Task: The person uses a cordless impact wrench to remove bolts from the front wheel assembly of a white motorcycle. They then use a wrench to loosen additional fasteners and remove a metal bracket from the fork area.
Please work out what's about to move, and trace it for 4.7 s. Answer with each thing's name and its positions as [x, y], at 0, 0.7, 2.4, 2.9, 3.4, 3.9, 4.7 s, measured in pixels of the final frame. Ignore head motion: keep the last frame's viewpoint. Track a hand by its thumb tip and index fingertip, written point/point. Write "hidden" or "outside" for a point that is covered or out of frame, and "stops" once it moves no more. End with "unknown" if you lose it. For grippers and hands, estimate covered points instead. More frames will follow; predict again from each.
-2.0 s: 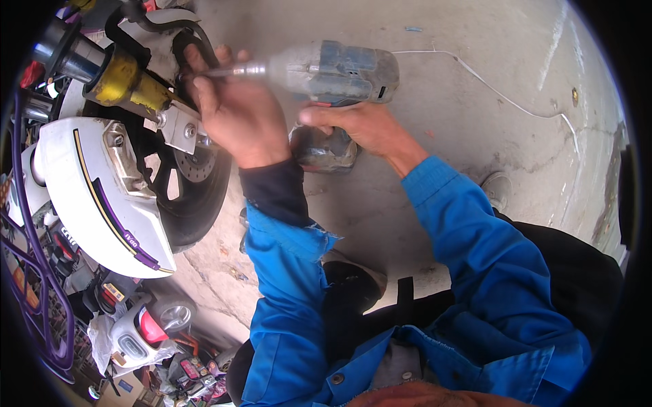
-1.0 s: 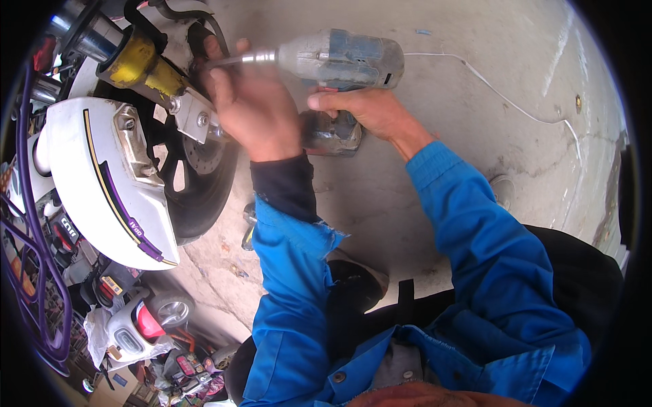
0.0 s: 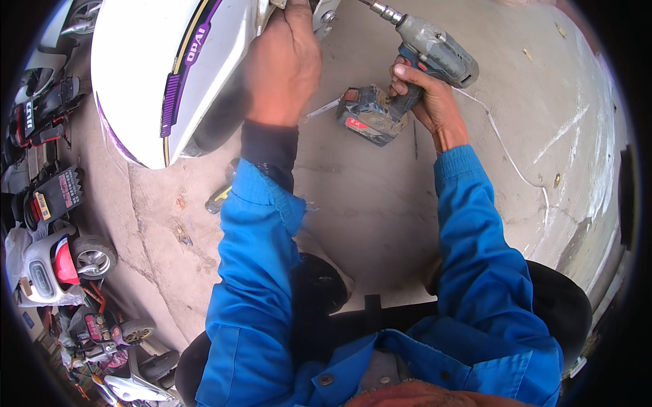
left hand: outside/[295, 2] outside [327, 97]/[332, 86] [345, 93]/[356, 75] [351, 85]/[354, 74] [344, 82]/[348, 72] [340, 85]/[348, 82]
right hand: [398, 69]/[400, 63] [391, 69]/[392, 64] [392, 70]/[396, 63] [388, 73]/[389, 68] [390, 69]/[378, 79] [386, 70]/[381, 85] [390, 71]/[380, 67]

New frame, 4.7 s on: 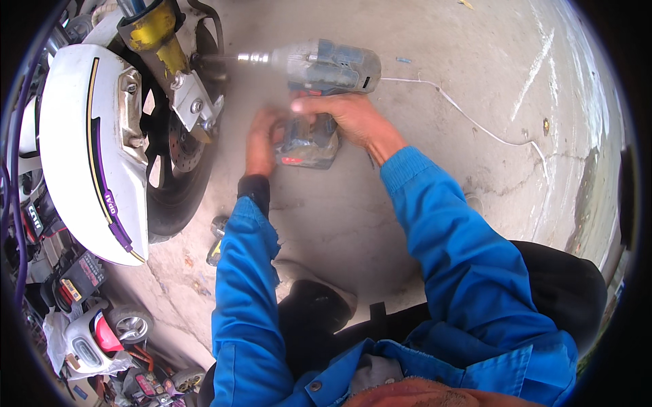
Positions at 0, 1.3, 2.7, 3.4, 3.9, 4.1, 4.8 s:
cordless impact wrench: [321, 88] [296, 114] [317, 95] [304, 108] [311, 103] [316, 97] [320, 89]
left hand: [278, 121]/[285, 115] [293, 147]/[299, 120] [175, 98]/[159, 85] [173, 99]/[162, 84] [186, 104]/[179, 94] [208, 114]/[184, 99] [164, 100]/[188, 95]
right hand: [296, 105]/[293, 99] [312, 89]/[306, 74] [296, 106]/[291, 96] [303, 95]/[296, 87] [302, 102]/[296, 92] [299, 106]/[296, 96] [296, 108]/[292, 100]

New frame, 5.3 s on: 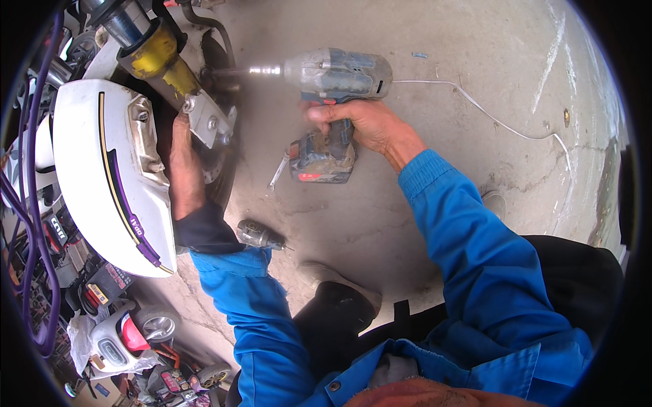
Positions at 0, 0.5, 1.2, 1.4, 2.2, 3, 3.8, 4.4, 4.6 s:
cordless impact wrench: [334, 97] [344, 112] [368, 117] [360, 138] stops
left hand: [172, 113]/[193, 102] [181, 104]/[202, 93] [191, 96]/[206, 93] [187, 103]/[197, 97] [189, 99]/[202, 95] [195, 102]/[206, 101] [193, 101]/[206, 101] [187, 97]/[209, 91] [189, 95]/[211, 88]
right hand: [311, 115]/[307, 104] [323, 123]/[317, 113] [374, 116]/[385, 111] [255, 67]/[252, 62] [211, 61]/[199, 70] [213, 56]/[201, 65] [211, 41]/[200, 59] [200, 32]/[190, 56] [199, 34]/[196, 52]

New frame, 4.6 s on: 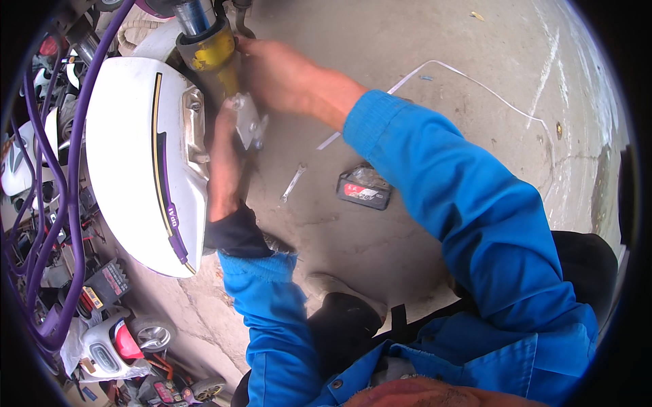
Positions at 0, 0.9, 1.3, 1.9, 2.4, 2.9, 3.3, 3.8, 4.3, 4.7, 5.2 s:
left hand: [228, 98]/[243, 96] [242, 91]/[253, 83] [239, 99]/[247, 94] [210, 130]/[229, 130] [207, 140]/[222, 135] [206, 143]/[220, 138] [205, 150]/[206, 140] [201, 147]/[203, 142] [203, 143]/[209, 139] [195, 147]/[210, 142] [195, 149]/[200, 139]
right hand: [235, 43]/[227, 61] [250, 34]/[237, 49] [250, 45]/[241, 64] [226, 88]/[215, 100] [223, 89]/[230, 104] [236, 99]/[220, 104] [238, 100]/[220, 106] [237, 100]/[221, 104] [239, 101]/[222, 105] [234, 103]/[221, 108] [232, 99]/[222, 106]

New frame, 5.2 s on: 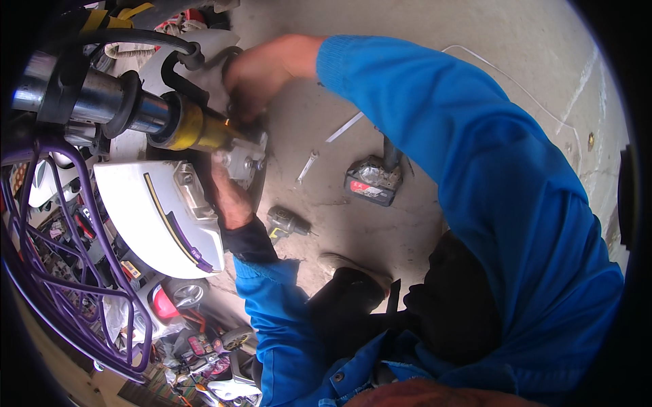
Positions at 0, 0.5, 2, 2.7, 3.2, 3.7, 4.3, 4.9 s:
small silver spanner: [307, 166] [307, 166] [316, 177] hidden hidden hidden hidden hidden
left hand: [205, 163]/[210, 144] [210, 160]/[217, 140] [318, 179]/[309, 177] [230, 173]/[214, 158] [231, 154]/[212, 144] [218, 171]/[217, 160] [220, 168]/[211, 162] [220, 157]/[207, 148]
right hand: [230, 112]/[223, 116] [234, 110]/[223, 113] [228, 85]/[225, 93] [230, 92]/[222, 98] [233, 110]/[244, 107] [230, 107]/[236, 112] [235, 107]/[237, 107] [223, 91]/[214, 97]

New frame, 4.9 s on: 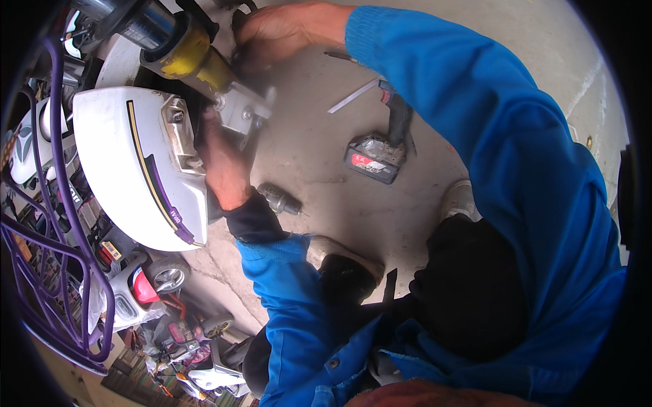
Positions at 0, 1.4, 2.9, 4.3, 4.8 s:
left hand: [213, 118]/[200, 109] [217, 129]/[197, 118] [242, 115]/[222, 87] [210, 137]/[199, 125] [204, 138]/[196, 122]
right hand: [224, 52]/[213, 58] [223, 54]/[221, 62] [268, 113]/[253, 70] [228, 39]/[221, 51] [216, 56]/[219, 64]

